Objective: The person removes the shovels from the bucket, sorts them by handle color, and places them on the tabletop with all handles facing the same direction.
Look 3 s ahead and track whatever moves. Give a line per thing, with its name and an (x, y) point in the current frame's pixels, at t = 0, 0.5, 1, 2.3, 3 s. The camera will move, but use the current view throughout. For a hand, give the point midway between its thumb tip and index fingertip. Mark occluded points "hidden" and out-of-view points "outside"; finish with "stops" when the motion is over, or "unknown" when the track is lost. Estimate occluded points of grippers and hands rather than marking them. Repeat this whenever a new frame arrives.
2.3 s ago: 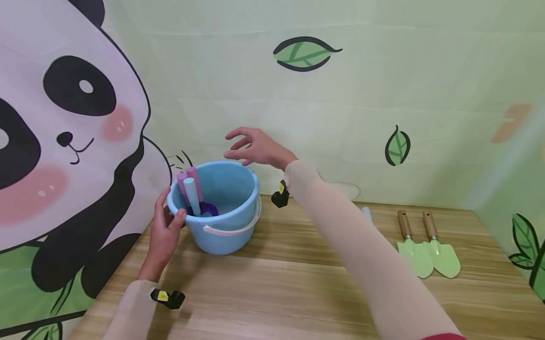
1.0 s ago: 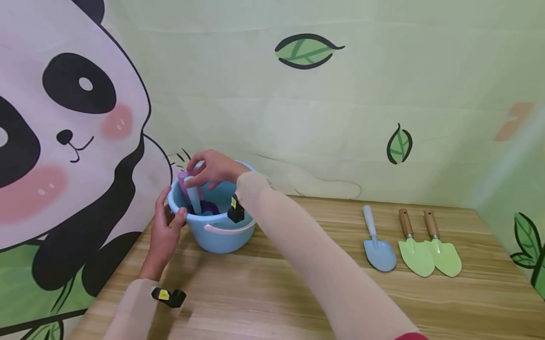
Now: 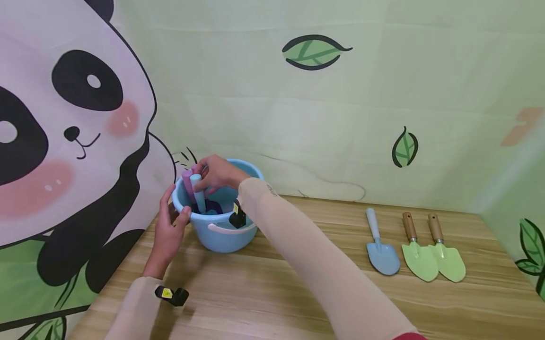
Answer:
light blue toy shovel: (201, 201) (202, 201) (204, 190) (248, 143) (297, 143)
right hand: (198, 183) (199, 181) (203, 167) (251, 105) (299, 105)

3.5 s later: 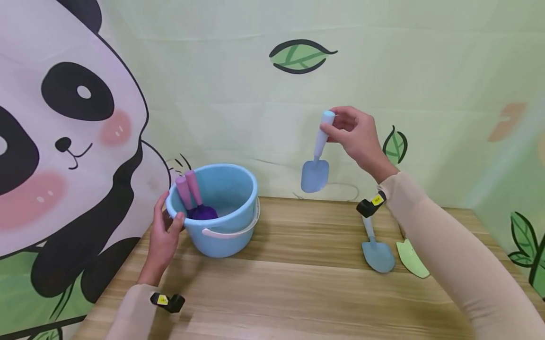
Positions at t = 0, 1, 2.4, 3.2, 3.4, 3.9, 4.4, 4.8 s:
light blue toy shovel: (317, 159) (350, 210) (353, 240) stops
right hand: (316, 125) (343, 169) (335, 199) (333, 204) stops

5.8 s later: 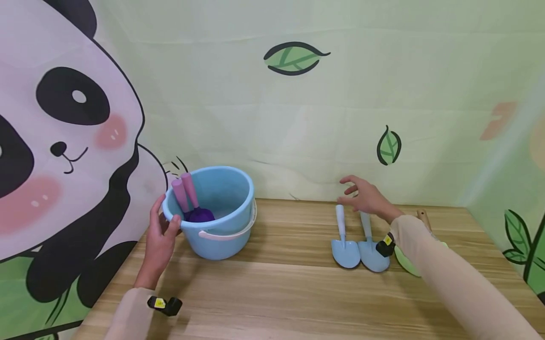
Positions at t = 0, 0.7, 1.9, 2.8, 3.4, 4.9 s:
right hand: (331, 189) (302, 169) (228, 151) (201, 158) (188, 174) (192, 177)

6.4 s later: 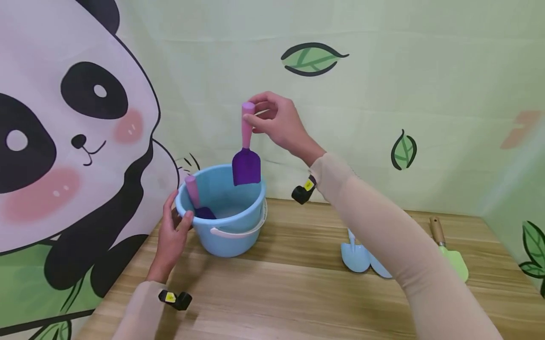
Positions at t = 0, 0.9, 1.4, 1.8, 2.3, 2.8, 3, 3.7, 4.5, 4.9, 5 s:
purple shovel with pink handle: (246, 148) (309, 163) (316, 188) (319, 211) (320, 227) (321, 231) (320, 234) (321, 235) (323, 233) (323, 234) (321, 239)
right hand: (245, 116) (304, 127) (308, 151) (310, 175) (312, 190) (313, 196) (312, 200) stops

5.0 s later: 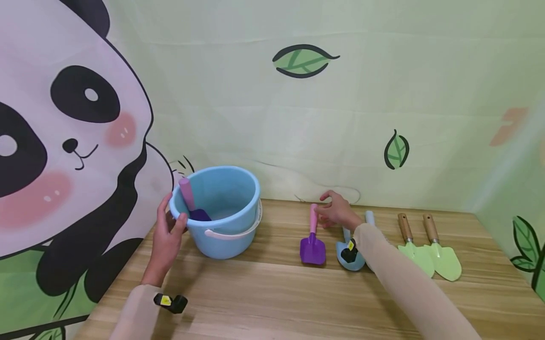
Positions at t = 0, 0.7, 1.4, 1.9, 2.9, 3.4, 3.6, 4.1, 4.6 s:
right hand: (311, 202) (305, 192) (293, 174) (286, 171) (234, 155) (214, 158) (207, 162) (187, 175) (185, 182)

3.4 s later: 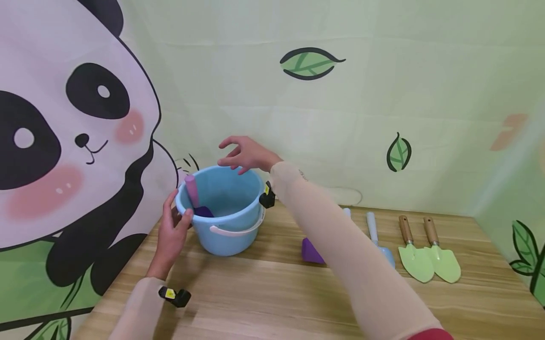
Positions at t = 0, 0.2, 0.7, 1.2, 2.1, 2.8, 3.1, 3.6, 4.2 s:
purple shovel with pink handle: (196, 204) (196, 204) (196, 204) (197, 203) (199, 203) (210, 188) (217, 179) (230, 153) (271, 141)
right hand: (220, 156) (213, 160) (194, 173) (191, 179) (196, 181) (210, 161) (216, 151) (232, 121) (272, 105)

